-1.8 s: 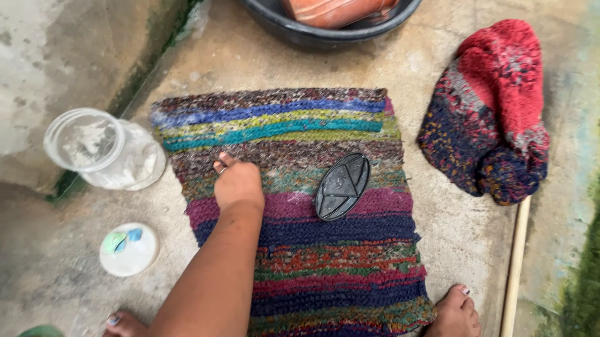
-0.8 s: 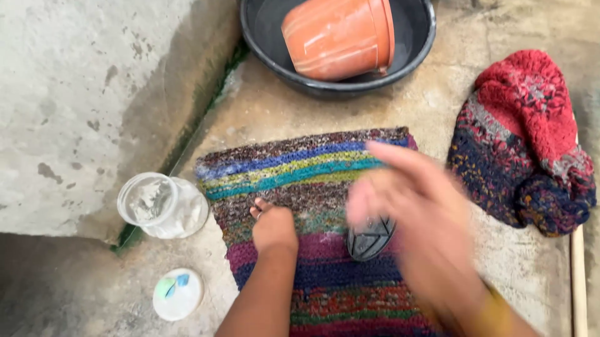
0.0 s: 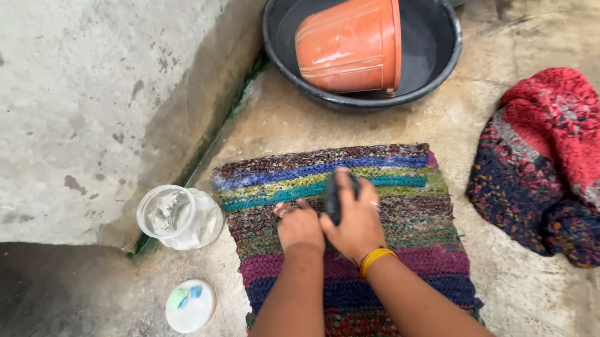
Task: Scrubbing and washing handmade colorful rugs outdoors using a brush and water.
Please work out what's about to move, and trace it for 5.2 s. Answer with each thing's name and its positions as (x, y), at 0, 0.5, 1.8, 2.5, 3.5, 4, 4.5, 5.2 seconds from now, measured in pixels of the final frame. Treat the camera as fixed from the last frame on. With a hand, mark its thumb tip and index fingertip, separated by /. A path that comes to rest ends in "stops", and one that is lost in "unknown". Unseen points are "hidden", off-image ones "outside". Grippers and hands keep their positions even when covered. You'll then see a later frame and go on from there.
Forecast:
black oval scrub brush with green bristles: (341, 198) (414, 194) (350, 164) (320, 169) (382, 186) (429, 196) (413, 194) (358, 273)
left hand: (304, 216)/(294, 201) (304, 235)/(298, 203) (292, 207)/(293, 177) (292, 200)/(290, 166) (290, 219)/(295, 168) (291, 222)/(294, 169) (295, 230)/(293, 169) (297, 225)/(264, 187)
right hand: (326, 219)/(351, 171) (384, 203)/(411, 177) (337, 176)/(352, 150) (313, 189)/(318, 159) (360, 199)/(384, 176) (399, 206)/(420, 184) (388, 205)/(405, 181) (416, 213)/(421, 200)

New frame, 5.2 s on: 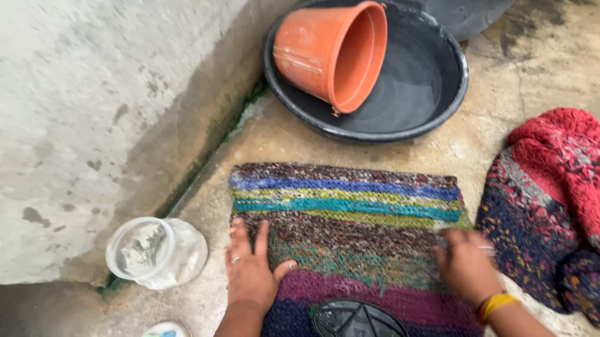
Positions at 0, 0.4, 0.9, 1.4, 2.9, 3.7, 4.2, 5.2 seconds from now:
striped multicolored woven rug: (354, 281) (359, 276) (359, 248) (354, 260) (349, 277) stops
black oval scrub brush with green bristles: (359, 324) (359, 324) (359, 324) (359, 324) (431, 205) (361, 208) (360, 212) (334, 215)
left hand: (293, 263)/(259, 218) (256, 223)/(249, 231) (237, 184)/(244, 187) (278, 224)/(286, 217) (297, 213)/(294, 192) (292, 216)/(290, 188) (294, 218)/(292, 189) (348, 243)/(363, 182)
right hand: (425, 255)/(431, 240) (467, 242)/(473, 251) (493, 208)/(487, 211) (425, 240)/(417, 227) (403, 216)/(420, 186) (351, 230)/(362, 193) (352, 233)/(364, 191) (362, 267)/(383, 183)

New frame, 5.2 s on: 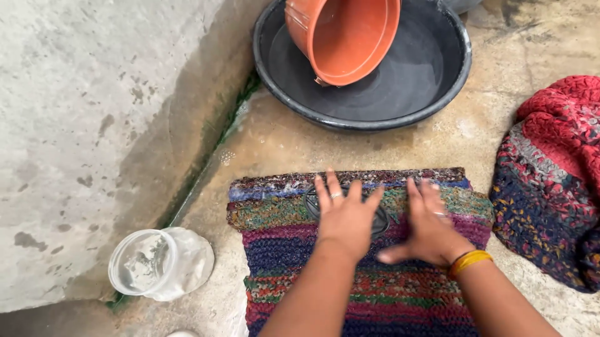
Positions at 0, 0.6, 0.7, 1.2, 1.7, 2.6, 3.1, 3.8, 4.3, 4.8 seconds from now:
black oval scrub brush with green bristles: (347, 210) (313, 192) (387, 198) (292, 208) (347, 202) (309, 206) (349, 224) (449, 196) (416, 196) (413, 205)
left hand: (362, 238)/(374, 174) (348, 217)/(342, 171) (409, 219)/(400, 172) (321, 234)/(330, 191) (378, 225)/(376, 183) (345, 224)/(341, 182) (349, 242)/(347, 165) (288, 216)/(290, 188) (284, 214)/(288, 188) (277, 210)/(289, 190)
right hand: (379, 262)/(396, 174) (403, 264)/(418, 180) (406, 266)/(415, 181) (404, 265)/(414, 180) (406, 265)/(419, 180) (407, 265)/(419, 178) (381, 267)/(414, 174) (424, 213)/(458, 179) (399, 221)/(426, 189) (394, 226)/(420, 195)

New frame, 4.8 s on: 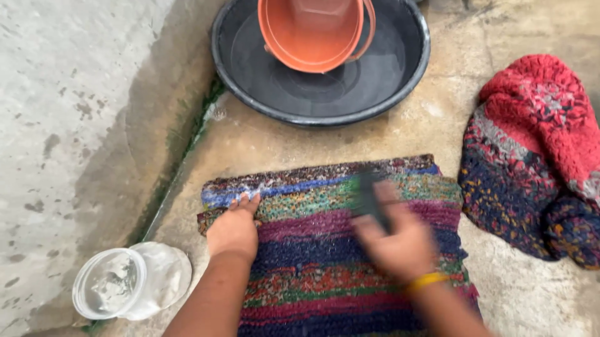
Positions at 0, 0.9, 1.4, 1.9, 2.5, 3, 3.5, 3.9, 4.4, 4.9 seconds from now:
striped multicolored woven rug: (342, 262) (342, 262) (342, 262) (342, 266) (344, 260) (326, 217) (333, 216) stops
black oval scrub brush with green bristles: (375, 199) (325, 200) (473, 199) (504, 239) (504, 239) (493, 232) (334, 186) (423, 168) (394, 151) (308, 168)
left hand: (243, 218)/(255, 196) (241, 219)/(250, 195) (247, 230)/(249, 200) (250, 253)/(213, 253) (249, 223)/(246, 222) (277, 215)/(255, 180) (268, 231)/(273, 202) (265, 230)/(279, 204) (263, 230)/(277, 201) (267, 229)/(271, 198)
right hand: (358, 222)/(381, 189) (316, 216)/(341, 190) (437, 217)/(482, 194) (410, 238)/(426, 212) (453, 196)/(472, 184) (459, 209)/(505, 184) (324, 195)/(332, 181) (399, 182)/(411, 146) (380, 172)/(384, 143) (308, 198)/(300, 154)

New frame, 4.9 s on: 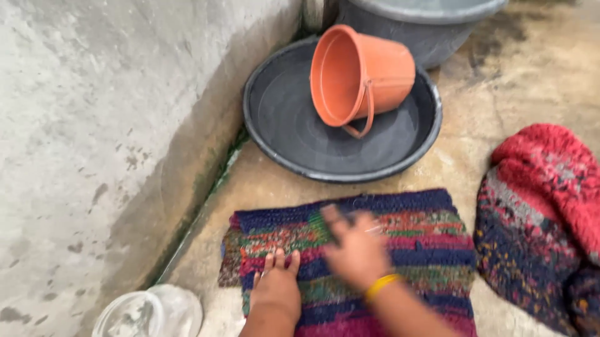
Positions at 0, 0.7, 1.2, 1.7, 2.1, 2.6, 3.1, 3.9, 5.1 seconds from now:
black oval scrub brush with green bristles: (333, 227) (364, 237) (364, 237) (367, 231) (288, 254) (344, 228) (430, 220) (331, 252) (410, 225)
left hand: (286, 280)/(290, 248) (294, 253)/(294, 253) (300, 249)/(299, 249) (297, 253)/(281, 231) (279, 281)/(253, 262) (316, 299)/(249, 257) (317, 301)/(251, 262) (308, 317)/(246, 255) (311, 322)/(247, 256)
right hand: (328, 252)/(321, 209) (366, 189)/(371, 192) (375, 136)/(364, 143) (342, 251)/(345, 201) (286, 279)/(284, 237) (335, 240)/(346, 211) (413, 226)/(431, 203) (325, 255)/(339, 232) (393, 234)/(404, 207)

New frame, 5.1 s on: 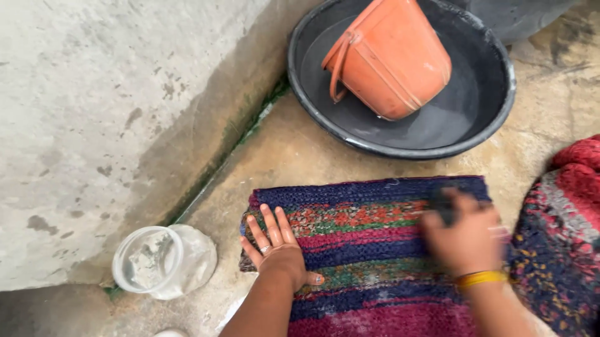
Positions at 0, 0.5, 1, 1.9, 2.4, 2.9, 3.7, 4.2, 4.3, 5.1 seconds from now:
black oval scrub brush with green bristles: (448, 213) (467, 203) (477, 194) (370, 211) (423, 211) (447, 208) (354, 208) (360, 209) (375, 211) (304, 199)
left hand: (323, 283)/(272, 208) (325, 284)/(274, 210) (322, 285)/(271, 211) (321, 285)/(271, 211) (320, 284)/(271, 210) (321, 282)/(271, 207) (386, 205)/(338, 175) (374, 232)/(374, 186) (398, 235)/(386, 195) (338, 224)/(321, 175)
right hand: (426, 219)/(445, 194) (448, 204)/(466, 183) (453, 197)/(467, 177) (350, 226)/(368, 194) (399, 219)/(420, 194) (419, 212)/(448, 190) (396, 226)/(411, 192) (374, 241)/(422, 199) (379, 242)/(422, 198) (376, 238)/(431, 198)

